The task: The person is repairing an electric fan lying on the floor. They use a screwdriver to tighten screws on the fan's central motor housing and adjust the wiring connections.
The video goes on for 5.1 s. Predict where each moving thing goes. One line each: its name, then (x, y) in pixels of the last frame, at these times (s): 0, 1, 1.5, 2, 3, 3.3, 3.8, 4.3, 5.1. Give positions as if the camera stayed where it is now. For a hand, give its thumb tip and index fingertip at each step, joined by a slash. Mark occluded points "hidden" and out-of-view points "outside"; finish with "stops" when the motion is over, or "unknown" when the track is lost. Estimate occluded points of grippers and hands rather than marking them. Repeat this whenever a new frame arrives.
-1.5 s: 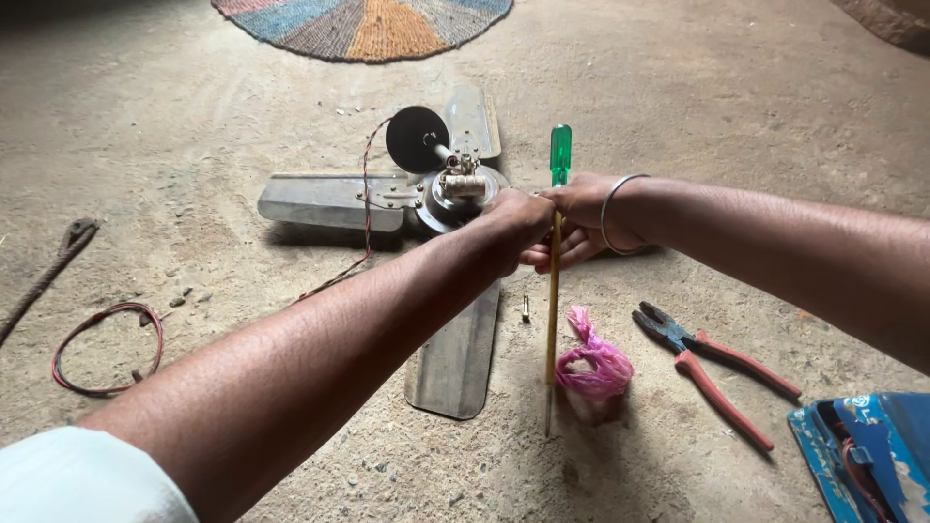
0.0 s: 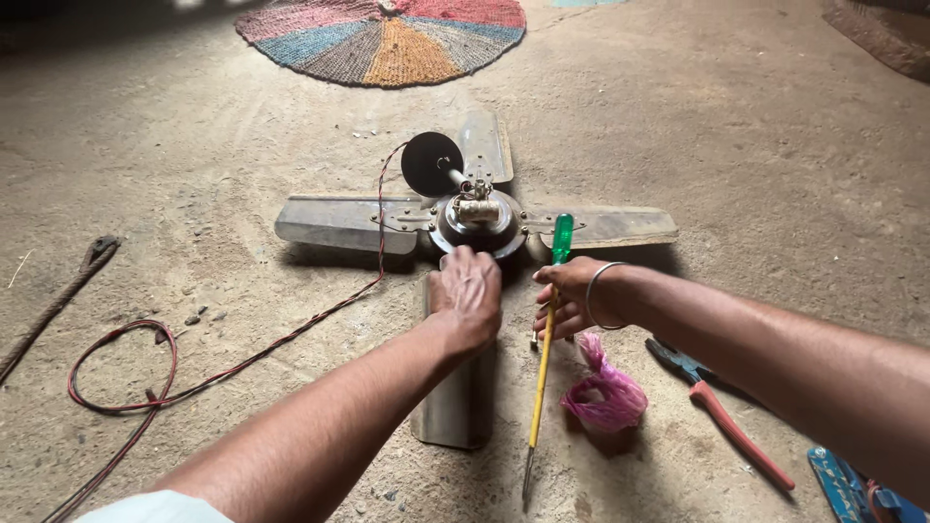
green-handled screwdriver: (548, 334) (554, 341) (597, 365) (594, 354) (608, 329) (579, 299) (526, 232) (525, 195) (512, 187)
electric ceiling fan: (477, 225) (477, 225) (477, 225) (477, 225) (477, 225) (477, 225) (477, 225) (457, 207) (461, 218)
grey metal fan blade: (455, 366) (494, 359) (516, 378) (501, 384) (525, 416) stops
left hand: (481, 296)/(474, 271) (493, 290)/(467, 273) (509, 316)/(514, 290) (519, 335)/(533, 306) (561, 351)/(573, 344) (533, 283)/(544, 283) (511, 231)/(499, 236) (504, 187)/(497, 178) (486, 180)/(489, 172)
right hand: (539, 274)/(544, 299) (554, 274)/(554, 294) (579, 301)/(589, 326) (572, 294)/(587, 324) (566, 265)/(580, 290) (542, 246)/(550, 274) (501, 184)/(506, 213) (501, 152)/(505, 178) (490, 136)/(503, 163)

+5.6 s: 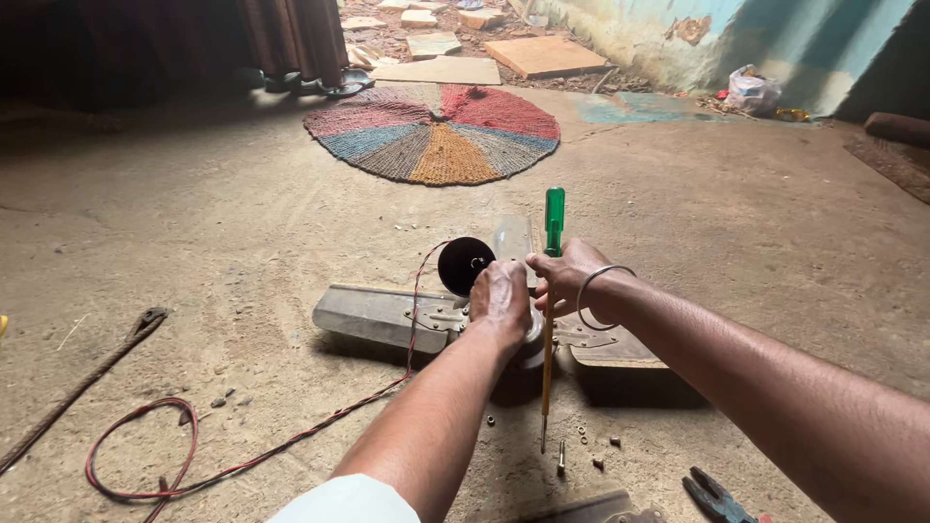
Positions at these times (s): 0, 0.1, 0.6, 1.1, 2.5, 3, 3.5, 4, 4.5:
green-handled screwdriver: (549, 302) (555, 302) (560, 296) (566, 289) (578, 293) (569, 308) (553, 321) (542, 312) (538, 300)
left hand: (515, 281)/(519, 287) (515, 277)/(517, 286) (520, 295)/(520, 283) (511, 292)/(517, 289) (593, 342)/(573, 337) (572, 400)/(554, 389) (535, 428)/(522, 413) (507, 410)/(509, 408) (505, 347)/(500, 338)
right hand: (531, 258)/(542, 276) (536, 259)/(546, 278) (542, 250)/(555, 264) (551, 241)/(567, 253) (557, 247)/(567, 267) (558, 254)/(565, 279) (540, 258)/(547, 284) (525, 260)/(535, 275) (518, 256)/(531, 270)

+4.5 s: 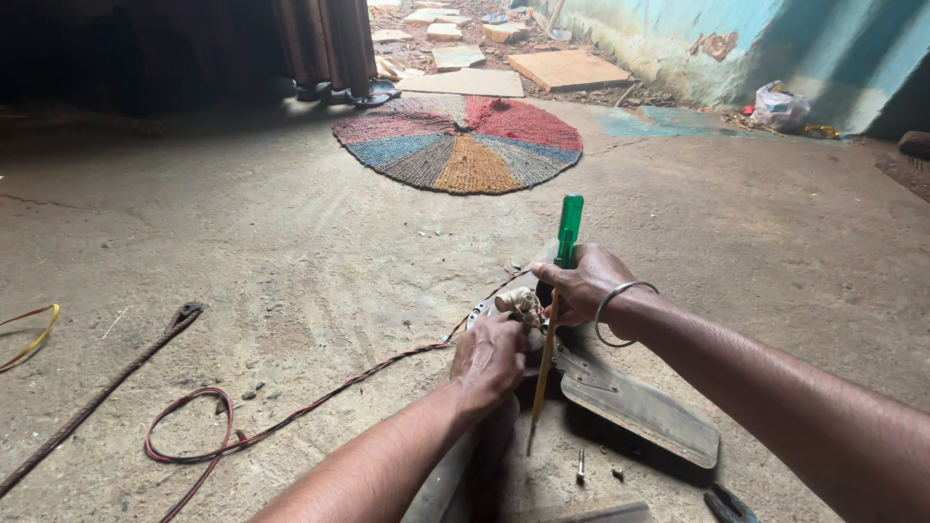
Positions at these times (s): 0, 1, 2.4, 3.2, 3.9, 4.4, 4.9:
green-handled screwdriver: (554, 309) (535, 286) (520, 271) (527, 266) (532, 256) stops
electric ceiling fan: (513, 323) (514, 342) stops
left hand: (521, 353)/(516, 345) (504, 351)/(504, 355) (489, 358)/(497, 368) (488, 363)/(499, 357) (485, 358)/(500, 365) (485, 367)/(501, 367) (494, 364)/(504, 370)
right hand: (535, 267)/(547, 281) (531, 250)/(565, 196) (511, 227)/(549, 178) (519, 214)/(554, 165) (522, 209)/(559, 155) (519, 207)/(555, 153) (516, 209)/(550, 154)

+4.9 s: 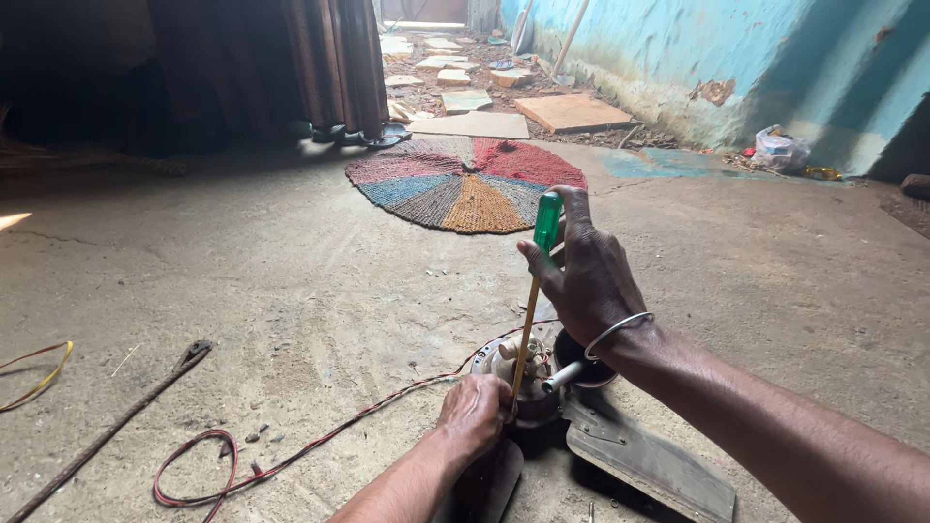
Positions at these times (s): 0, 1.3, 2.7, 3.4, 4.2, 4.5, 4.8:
green-handled screwdriver: (533, 295) (531, 315) (544, 320) (529, 329) (540, 311) (547, 318) (547, 307)
left hand: (499, 401)/(510, 408) (504, 423)/(509, 413) (502, 425)/(507, 415) (503, 419)/(507, 412) (523, 400)/(521, 398) (535, 398)/(534, 398) (536, 378)/(540, 380)
right hand: (521, 246)/(554, 194) (521, 227)/(556, 248) (539, 265)/(553, 261) (515, 316)/(533, 263) (538, 281)/(525, 252) (530, 276)/(560, 265) (539, 280)/(527, 236)

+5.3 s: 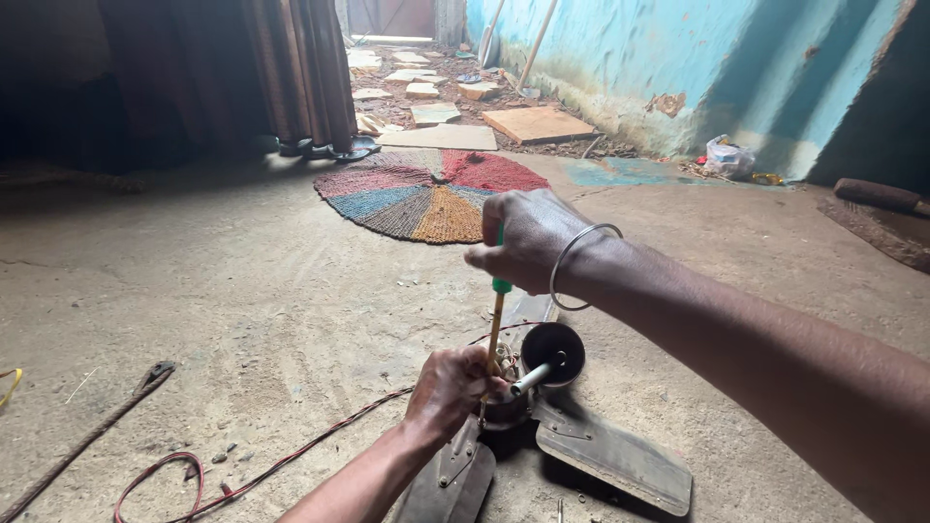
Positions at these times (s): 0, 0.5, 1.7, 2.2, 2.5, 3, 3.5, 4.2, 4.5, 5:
green-handled screwdriver: (498, 308) (501, 308) (506, 340) (513, 344) (525, 355) (529, 364) (496, 322) (463, 312) (467, 312) (454, 304)
left hand: (503, 369)/(501, 375) (498, 381)/(492, 383) (488, 396)/(487, 402) (496, 420)/(498, 420) (532, 469)/(531, 474) (535, 470)/(543, 468) (445, 418)/(446, 416) (439, 384)/(453, 405) (437, 377)/(452, 401) (457, 409)/(453, 392)
right hand: (480, 257)/(503, 255) (487, 264)/(502, 242) (500, 311)/(504, 296) (490, 313)/(507, 320) (504, 334)/(514, 347) (506, 350)/(518, 355) (470, 286)/(499, 306) (435, 272)/(464, 299) (437, 274)/(466, 303) (430, 263)/(456, 239)

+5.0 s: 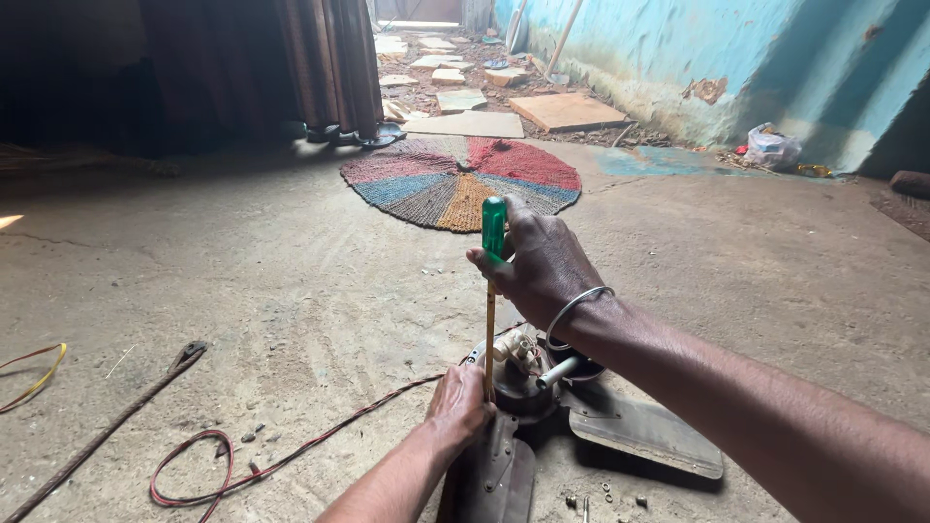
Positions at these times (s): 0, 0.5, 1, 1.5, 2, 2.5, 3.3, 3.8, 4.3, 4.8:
green-handled screwdriver: (491, 298) (488, 295) (492, 301) (494, 317) (504, 318) (496, 318) (501, 307) (512, 304) (519, 312) (521, 309)
left hand: (485, 404)/(481, 387) (480, 396)/(484, 396) (481, 401)/(482, 393) (487, 399)/(484, 393) (480, 398)/(486, 401) (476, 395)/(483, 398) (502, 376)/(503, 388) (498, 368)/(500, 376) (512, 380)/(494, 380) (509, 378)/(503, 375)
right hand: (468, 254)/(495, 230) (467, 256)/(494, 231) (474, 230)/(485, 221) (475, 233)/(500, 252) (490, 254)/(505, 247) (469, 273)/(472, 247) (487, 246)/(514, 231) (501, 257)/(510, 225) (510, 251)/(519, 239) (512, 258)/(520, 241)

